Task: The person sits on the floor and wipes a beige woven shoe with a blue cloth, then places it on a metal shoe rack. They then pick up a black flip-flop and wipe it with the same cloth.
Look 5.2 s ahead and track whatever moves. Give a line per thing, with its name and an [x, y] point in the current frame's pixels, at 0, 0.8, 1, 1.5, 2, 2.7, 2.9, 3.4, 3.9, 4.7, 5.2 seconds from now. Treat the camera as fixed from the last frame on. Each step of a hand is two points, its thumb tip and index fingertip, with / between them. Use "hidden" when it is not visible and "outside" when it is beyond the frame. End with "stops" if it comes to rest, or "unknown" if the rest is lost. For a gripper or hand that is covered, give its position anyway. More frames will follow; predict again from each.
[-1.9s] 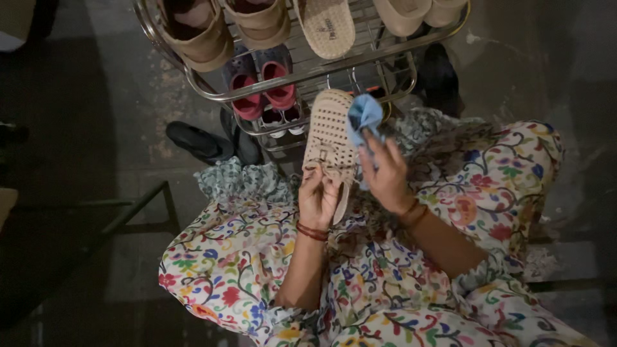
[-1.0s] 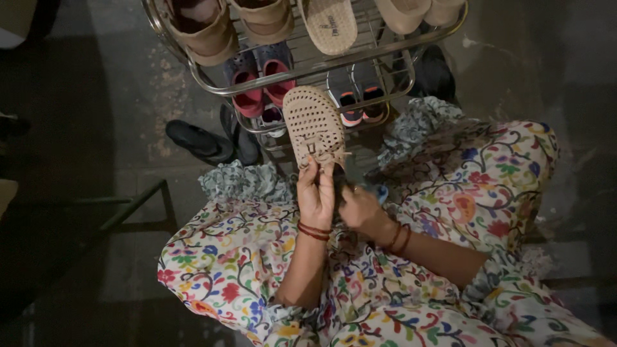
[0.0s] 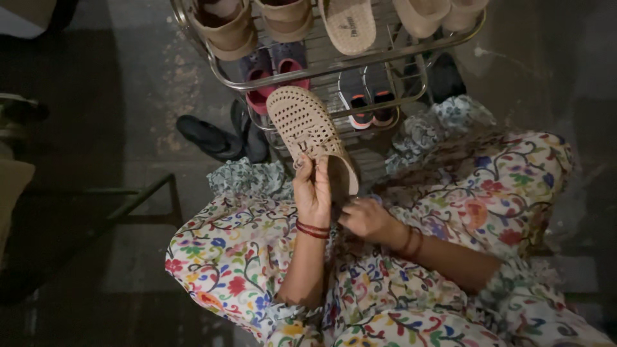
beige woven shoe: [311, 143] [323, 144] [342, 147] [333, 147] [334, 154] [336, 147] [344, 150] [343, 156] [341, 168] [333, 171] [336, 163]
blue cloth: hidden [374, 179] [379, 130] [355, 179] [360, 138] [350, 142] [368, 173] [376, 137] [364, 159] [345, 162] [341, 168]
left hand: [304, 162]/[304, 153] [311, 155]/[315, 148] [319, 157]/[328, 149] [312, 159]/[318, 150] [320, 165]/[322, 159] [330, 164]/[335, 171] [338, 165]/[342, 167] [353, 173]/[354, 177] [355, 190]/[360, 184] [353, 195]/[354, 173] [354, 193]/[353, 173]
right hand: [345, 225]/[341, 218] [382, 149]/[376, 142] [373, 112]/[375, 93] [355, 183]/[353, 170] [361, 152]/[352, 130] [353, 158]/[344, 136] [365, 164]/[360, 150] [381, 141]/[369, 120] [367, 162]/[351, 148] [359, 178]/[334, 168] [348, 180]/[329, 169]

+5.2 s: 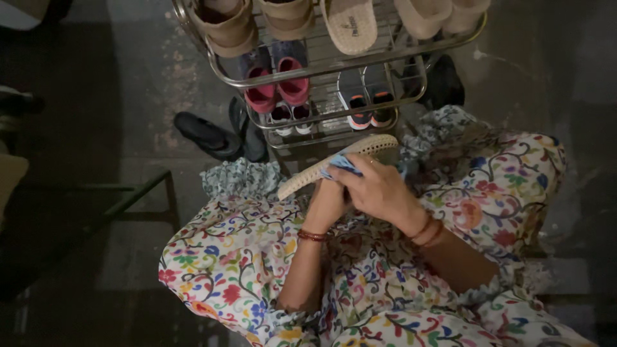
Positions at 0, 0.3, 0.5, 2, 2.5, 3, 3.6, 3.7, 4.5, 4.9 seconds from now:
beige woven shoe: [337, 162] [339, 164] [334, 161] [313, 151] [314, 152] [321, 150] [311, 151] [309, 151] [300, 147] [289, 147]
blue cloth: [343, 167] [387, 150] [369, 141] [323, 169] [312, 178] [321, 152] [318, 142] [339, 118] [328, 128] [329, 153]
left hand: [354, 193]/[354, 172] [353, 192]/[354, 168] [350, 190]/[349, 164] [332, 188]/[331, 187] [334, 190]/[331, 175] [325, 183]/[323, 183] [307, 179]/[293, 189] [309, 174]/[295, 185] [285, 176]/[287, 157] [271, 172]/[273, 162]
right hand: [350, 179]/[331, 168] [390, 149]/[374, 126] [373, 158]/[362, 134] [322, 179]/[308, 170] [320, 183]/[300, 177] [332, 161]/[317, 148] [318, 152]/[308, 140] [332, 126]/[326, 111] [328, 137]/[315, 125] [322, 147]/[309, 138]

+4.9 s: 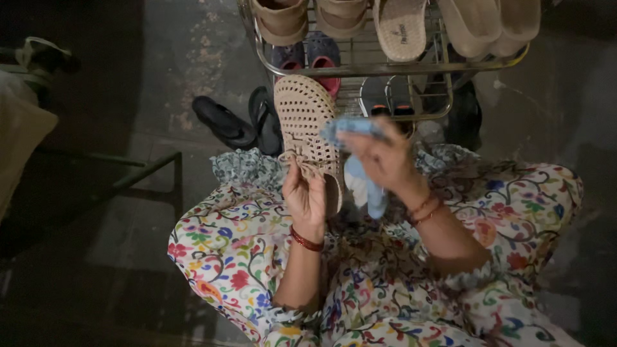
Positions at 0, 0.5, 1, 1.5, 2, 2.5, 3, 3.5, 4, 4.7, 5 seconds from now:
beige woven shoe: [310, 141] [301, 140] [297, 141] [300, 141] [310, 138] [324, 136] [335, 135] [337, 139] [337, 152] [344, 155] [345, 150]
blue cloth: [357, 149] [321, 144] [342, 164] [330, 178] [324, 158] [321, 157] [325, 157] [324, 160] [364, 127] [398, 122] [375, 142]
left hand: [289, 162]/[292, 153] [284, 163]/[288, 151] [279, 163]/[282, 148] [301, 163]/[299, 152] [303, 168]/[304, 154] [323, 164]/[317, 157] [332, 168]/[326, 159] [346, 171]/[335, 157] [351, 177]/[353, 170] [353, 184]/[356, 168] [355, 179]/[359, 170]
right hand: [349, 143]/[340, 131] [320, 159]/[311, 145] [331, 143]/[327, 130] [333, 192]/[322, 183] [333, 174]/[321, 165] [330, 172]/[318, 163] [330, 170]/[321, 161] [336, 171]/[327, 159] [365, 135]/[353, 123] [401, 115]/[398, 103] [370, 149]/[366, 138]

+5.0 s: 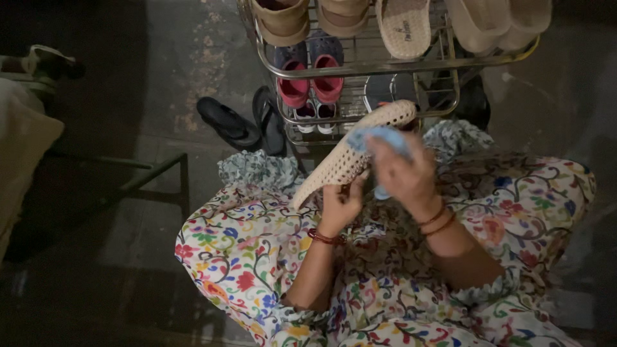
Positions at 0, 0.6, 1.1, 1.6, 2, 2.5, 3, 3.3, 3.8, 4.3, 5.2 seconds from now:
beige woven shoe: [348, 152] [356, 148] [355, 150] [354, 157] [356, 156] [352, 148] [349, 148] [342, 145] [338, 144] [324, 145] [326, 139]
blue cloth: [378, 145] [375, 153] [381, 154] [359, 154] [412, 130] [381, 170] [402, 129] [364, 159] [377, 166] [348, 164] [380, 196]
left hand: [359, 181]/[363, 172] [363, 175]/[356, 192] [349, 178]/[348, 171] [364, 181]/[364, 186] [360, 182]/[355, 197] [339, 167]/[340, 152] [334, 171]/[341, 162] [324, 164]/[329, 158] [320, 159]/[327, 154] [310, 167]/[315, 159] [314, 165]/[316, 155]
right hand: [373, 152]/[369, 141] [371, 159]/[367, 149] [379, 157]/[375, 147] [362, 165]/[354, 152] [413, 126]/[414, 110] [381, 174]/[381, 161] [404, 130]/[407, 117] [368, 171]/[366, 154] [376, 153]/[373, 144] [352, 182]/[345, 164] [376, 192]/[378, 174]

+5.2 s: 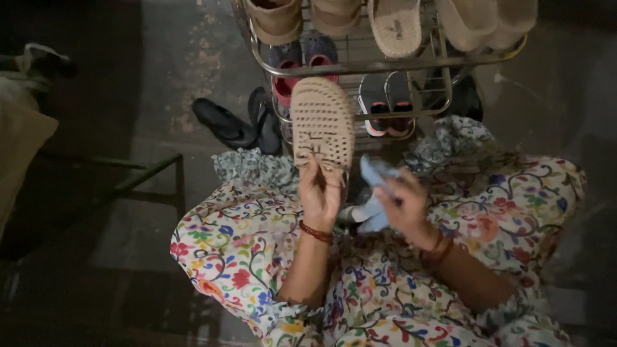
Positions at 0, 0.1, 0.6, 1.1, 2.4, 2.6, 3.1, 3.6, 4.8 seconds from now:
beige woven shoe: [322, 138] [331, 137] [350, 148] [353, 160] [359, 159] [362, 155] [366, 155] [364, 149] [358, 154]
blue cloth: [377, 193] [377, 186] [386, 143] [392, 154] [412, 146] [415, 150] [404, 140] [391, 154] [389, 147]
left hand: [311, 164]/[313, 154] [316, 160]/[322, 160] [360, 165]/[357, 166] [368, 184]/[372, 168] [375, 182]/[378, 172] [370, 177]/[370, 185] [372, 171]/[365, 179] [359, 168]/[357, 150] [373, 176]/[361, 195]
right hand: [373, 189]/[374, 171] [372, 184]/[372, 163] [381, 155]/[379, 142] [393, 154]/[384, 137] [420, 147]/[415, 115] [423, 148]/[424, 117] [401, 143]/[394, 125] [392, 157]/[385, 147] [385, 149]/[383, 131]

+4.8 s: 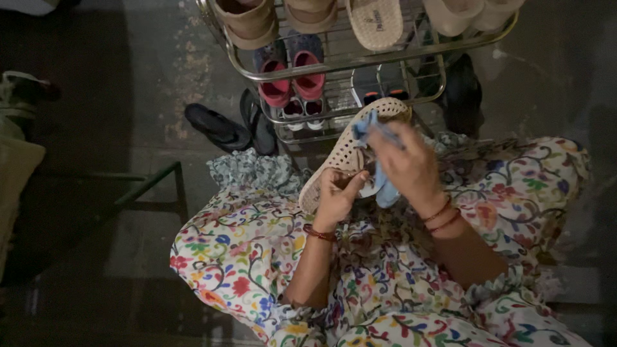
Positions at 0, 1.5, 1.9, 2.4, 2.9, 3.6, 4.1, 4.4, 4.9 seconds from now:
beige woven shoe: [349, 152] [355, 149] [355, 152] [349, 153] [336, 144] [315, 144] [311, 145] [337, 152] [349, 186]
blue cloth: [378, 145] [383, 146] [408, 126] [388, 110] [358, 159] [344, 175] [351, 192] [366, 152] [352, 149]
left hand: [366, 174]/[355, 194] [350, 176]/[346, 157] [362, 176]/[350, 189] [352, 174]/[345, 176] [324, 166]/[324, 174] [300, 161]/[309, 152] [303, 158]/[304, 154] [328, 162]/[332, 159] [303, 205]/[329, 133]
right hand: [374, 147]/[371, 129] [382, 160]/[385, 148] [412, 135]/[412, 122] [387, 110]/[394, 93] [356, 176]/[355, 158] [341, 188]/[335, 173] [347, 210]/[345, 200] [358, 165]/[362, 142] [354, 172]/[353, 163]

